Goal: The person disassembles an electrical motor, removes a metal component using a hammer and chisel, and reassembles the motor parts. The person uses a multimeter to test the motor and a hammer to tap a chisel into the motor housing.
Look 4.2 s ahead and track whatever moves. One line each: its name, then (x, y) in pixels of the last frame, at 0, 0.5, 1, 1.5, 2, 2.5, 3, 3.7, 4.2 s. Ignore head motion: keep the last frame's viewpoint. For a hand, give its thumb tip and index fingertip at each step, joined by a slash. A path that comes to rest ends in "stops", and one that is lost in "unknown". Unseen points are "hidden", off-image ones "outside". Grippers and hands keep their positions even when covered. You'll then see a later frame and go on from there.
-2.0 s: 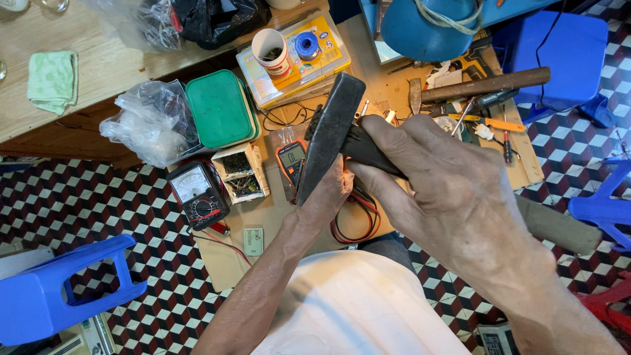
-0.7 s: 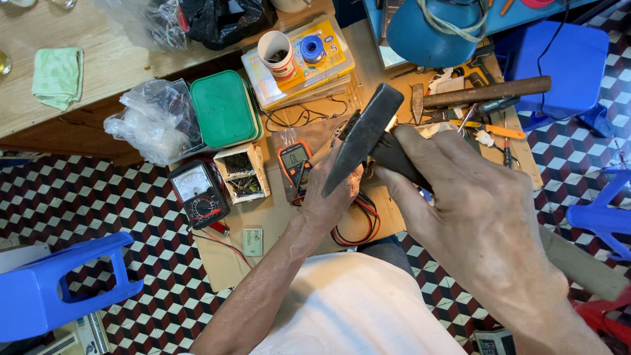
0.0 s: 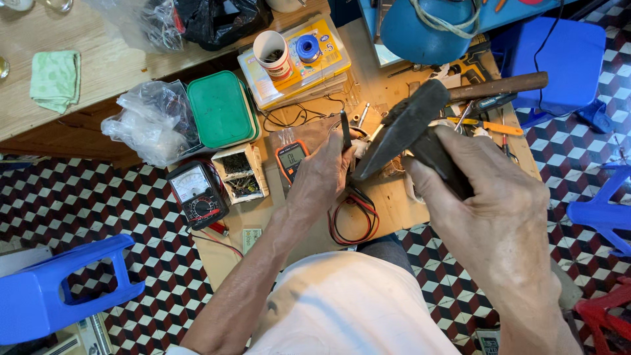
black-headed hammer with dark-wrapped handle: (449, 173) (461, 261) (478, 269) (511, 247) (524, 259) (535, 246) (523, 221) (525, 222) (518, 219)
thin dark metal chisel: (345, 131) (285, 180) (287, 204) (293, 200) (292, 206) stops
left hand: (353, 154)/(347, 137) (303, 198)/(302, 197) (301, 215)/(298, 220) (312, 217)/(307, 211) (417, 203)/(422, 198) (425, 201)/(430, 191) (423, 202)/(425, 197) (411, 189)/(409, 188) (409, 196)/(409, 189)
right hand: (420, 169)/(433, 136) (445, 234)/(445, 241) (453, 253)/(459, 266) (490, 211)/(491, 217) (502, 229)/(506, 249) (507, 223)/(511, 238) (501, 207)/(504, 215) (505, 209)/(510, 224) (498, 211)/(501, 221)

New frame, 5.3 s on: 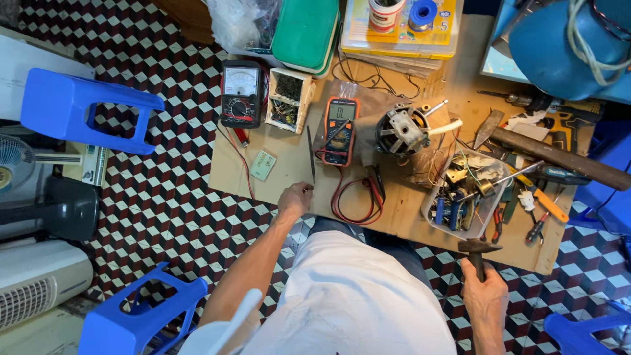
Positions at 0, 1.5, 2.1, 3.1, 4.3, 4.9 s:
black-headed hammer with dark-wrapped handle: (479, 276) (458, 278) (495, 240) (486, 248) stops
electric motor: (404, 131) (418, 138) (428, 141) (416, 134) (407, 139) (406, 141)
blue-handled pliers: (447, 207) (447, 207) (447, 207) (447, 207) (473, 222) (520, 206)
left hand: (312, 190)/(312, 186) (428, 163)/(423, 105) (445, 165)/(439, 104) (436, 156)/(421, 97) (433, 161)/(416, 102) (433, 161)/(417, 103)
right hand: (464, 259)/(465, 270) (461, 265)/(457, 272) (497, 237)/(513, 236) (470, 183)/(478, 177) (463, 245)/(460, 240) (496, 220)/(503, 215)

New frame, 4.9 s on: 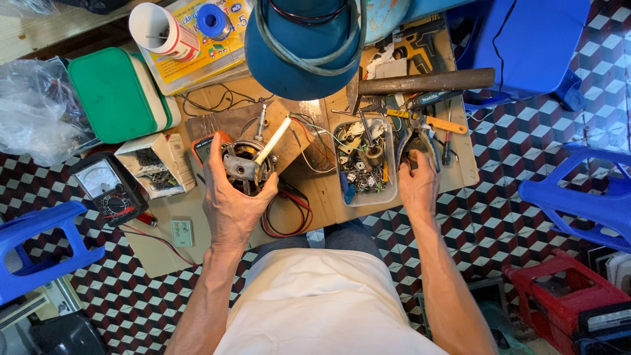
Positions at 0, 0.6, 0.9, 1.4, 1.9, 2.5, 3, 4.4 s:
small round metal part: hidden hidden hidden (330, 214) (212, 240) (291, 228) hidden hidden
left hand: (276, 177)/(216, 135) (225, 188)/(167, 154) (194, 215)/(165, 190) (267, 257)/(263, 228) (200, 260)/(221, 232) (294, 239)/(295, 221) (316, 184)/(331, 174) (224, 223)/(242, 208)
right hand: (404, 165)/(411, 154) (357, 175)/(361, 166) (361, 173)/(365, 169) (334, 217)/(325, 220) (231, 250)/(227, 249) (321, 259)/(317, 256) (383, 271)/(366, 250) (190, 308)/(190, 261)

